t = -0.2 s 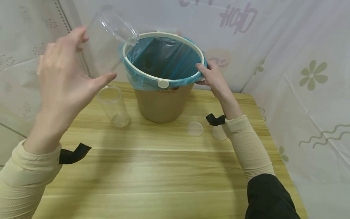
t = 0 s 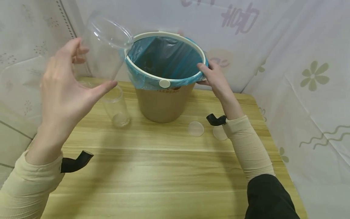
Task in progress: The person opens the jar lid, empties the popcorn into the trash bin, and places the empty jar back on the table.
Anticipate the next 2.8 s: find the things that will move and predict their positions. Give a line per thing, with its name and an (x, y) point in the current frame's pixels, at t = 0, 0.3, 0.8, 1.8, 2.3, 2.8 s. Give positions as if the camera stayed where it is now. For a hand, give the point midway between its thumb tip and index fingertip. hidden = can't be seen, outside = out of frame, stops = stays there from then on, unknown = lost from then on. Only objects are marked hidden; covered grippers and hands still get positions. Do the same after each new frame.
clear plastic jar: (106, 52) (100, 79) (110, 112) (114, 125) stops
left hand: (96, 63) (97, 89) (105, 116) (110, 128) (109, 125) (100, 115)
right hand: (194, 60) (193, 61) (194, 60) (195, 63) (198, 71) (201, 79)

